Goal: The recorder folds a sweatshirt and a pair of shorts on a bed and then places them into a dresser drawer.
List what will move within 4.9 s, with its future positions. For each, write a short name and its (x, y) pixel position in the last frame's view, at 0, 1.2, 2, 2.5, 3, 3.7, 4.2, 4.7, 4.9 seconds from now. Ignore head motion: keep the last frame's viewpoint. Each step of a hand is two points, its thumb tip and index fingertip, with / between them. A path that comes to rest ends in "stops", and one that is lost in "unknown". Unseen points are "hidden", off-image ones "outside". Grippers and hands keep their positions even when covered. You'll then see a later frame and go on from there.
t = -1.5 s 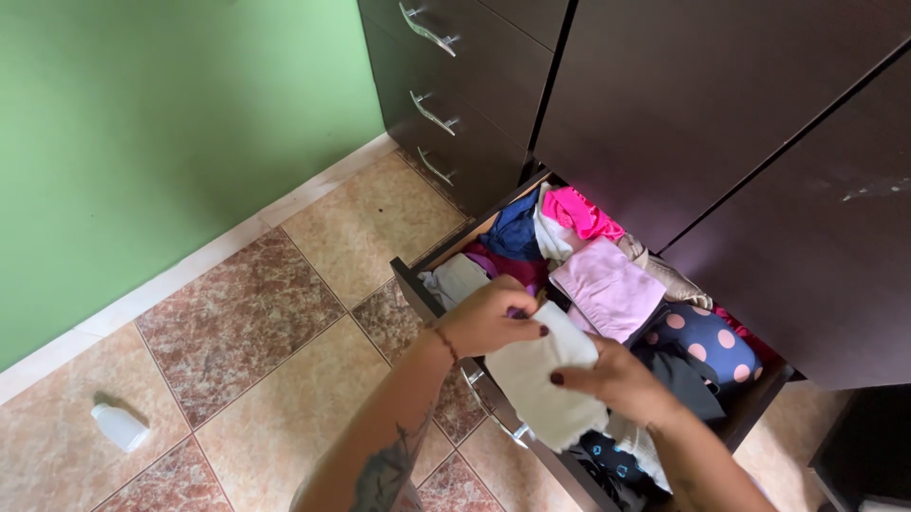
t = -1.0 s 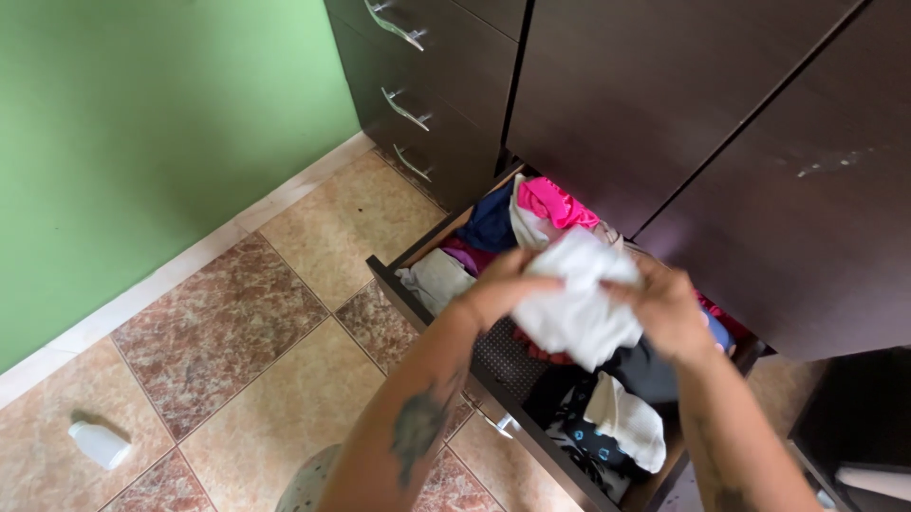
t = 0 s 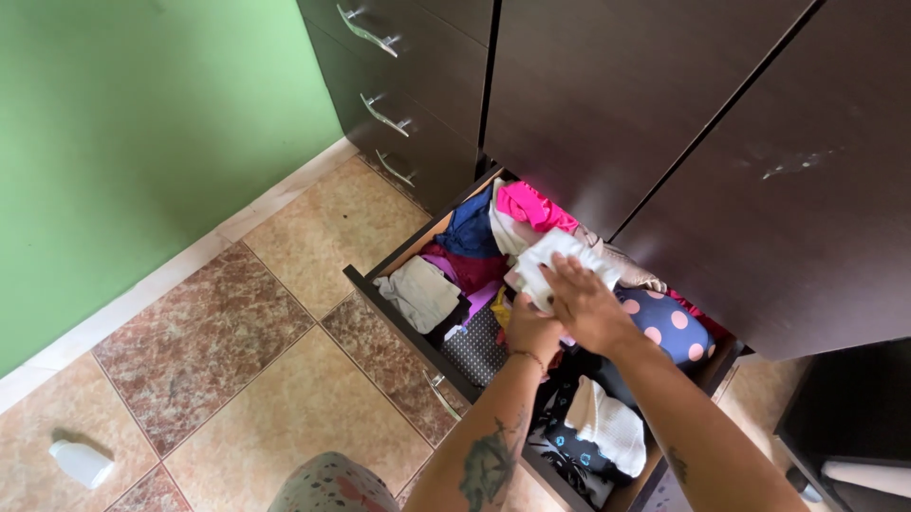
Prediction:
navy blue garment: (468, 229) (473, 207) (485, 220) (476, 203) (470, 203) (459, 231) (458, 230) (437, 233) (437, 233)
hot pink garment: (535, 208) (535, 208) (535, 208) (535, 208) (535, 208) (535, 208) (535, 208) (495, 193) (495, 202)
left hand: (561, 312)/(547, 299) (475, 231)/(475, 225) (476, 204)/(475, 196) (459, 220)/(458, 211) (447, 194)/(449, 180) (480, 266)/(458, 234) (496, 261)/(475, 219) (499, 267)/(481, 222) (495, 264)/(474, 224)
right hand: (557, 297)/(549, 265) (517, 300)/(541, 253) (514, 298)/(540, 252) (512, 299)/(539, 252) (511, 300)/(538, 252) (516, 298)/(544, 251) (525, 262)/(539, 237) (519, 205)/(513, 190) (491, 231)/(482, 204)

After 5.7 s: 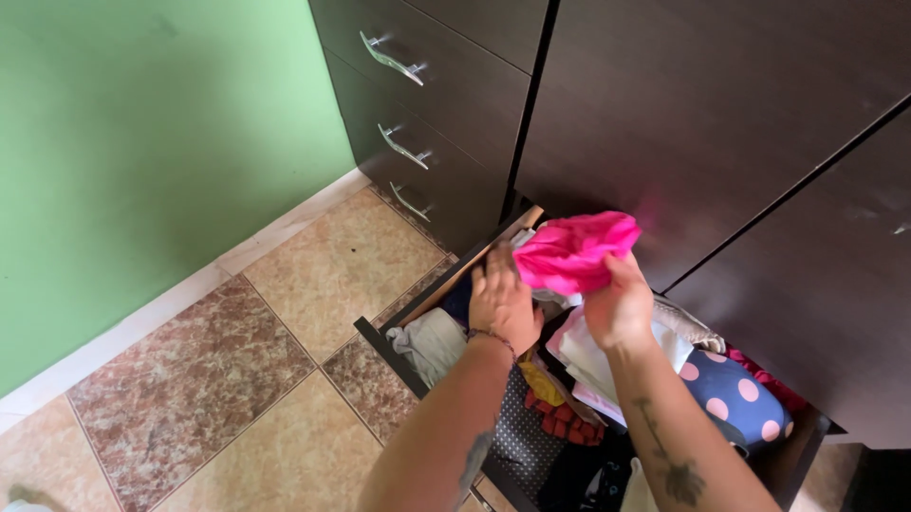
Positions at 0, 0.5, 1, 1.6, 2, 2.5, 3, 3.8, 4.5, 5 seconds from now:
hot pink garment: (574, 252) (561, 279) (616, 313) (566, 331) (573, 328) (571, 364) (573, 406) (548, 300) (548, 244) (551, 245)
left hand: (531, 307)/(518, 257) (550, 314)/(563, 282) (571, 322)/(580, 322) (477, 315)/(535, 296) (525, 307)/(538, 287) (557, 330)/(579, 309) (582, 396)/(574, 337) (529, 286)/(506, 268) (507, 309)/(505, 299) (517, 315)/(505, 300)
right hand: (608, 255)/(597, 235) (620, 251)/(594, 238) (678, 304)/(661, 266) (628, 331)/(622, 288) (653, 304)/(654, 276) (599, 362)/(580, 333) (583, 378)/(569, 361) (564, 295)/(561, 288) (528, 264)/(537, 243) (500, 255)/(541, 215)

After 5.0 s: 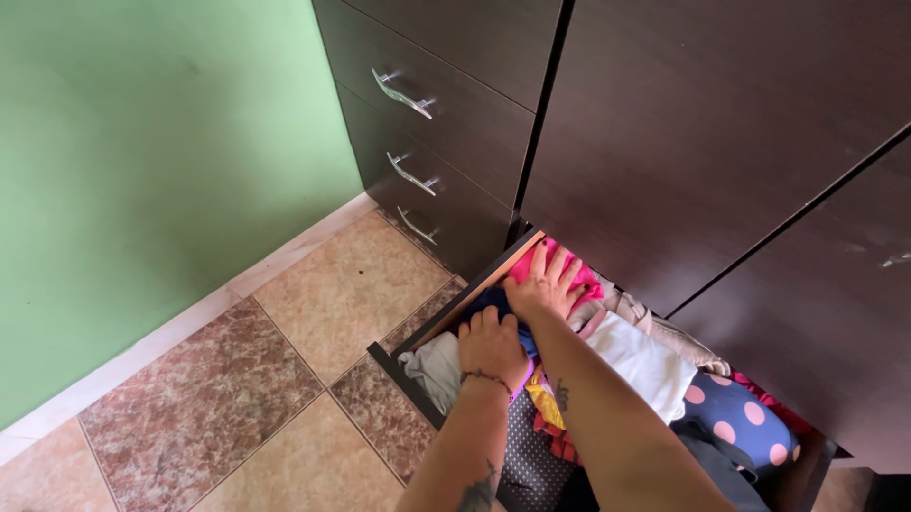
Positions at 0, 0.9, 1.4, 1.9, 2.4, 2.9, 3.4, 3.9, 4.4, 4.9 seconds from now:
hot pink garment: (555, 272) (532, 270) (554, 291) (544, 264) (543, 267) (538, 278) (558, 272) (543, 281) (548, 281) (559, 292)
left hand: (522, 343)/(511, 328) (514, 339)/(510, 329) (522, 345)/(514, 328) (522, 346)/(511, 327) (522, 346)/(512, 327) (521, 346)/(511, 328) (520, 345)/(512, 328) (519, 345)/(509, 325) (520, 348)/(508, 310) (532, 331)/(508, 295)
right hand: (505, 282)/(545, 242) (536, 247)/(550, 262) (552, 277)/(548, 260) (529, 285)/(571, 253) (534, 270)/(551, 234) (539, 255)/(543, 257) (528, 293)/(522, 269) (533, 280)/(524, 263) (519, 290)/(530, 258) (572, 381)/(587, 336)

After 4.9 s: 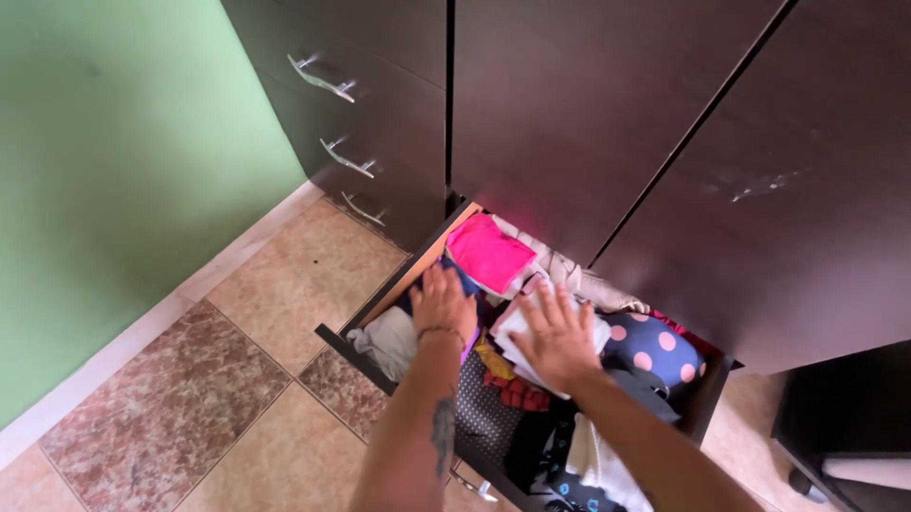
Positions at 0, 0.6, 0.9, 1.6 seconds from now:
small cream cloth: (598, 458) (598, 458) (627, 493) (630, 491)
left hand: (476, 294)/(450, 263) (497, 301)/(484, 294) (609, 506)/(578, 484) (445, 377)/(432, 363)
right hand: (513, 334)/(524, 291) (614, 395)/(602, 372) outside/(616, 471) outside/(634, 473)

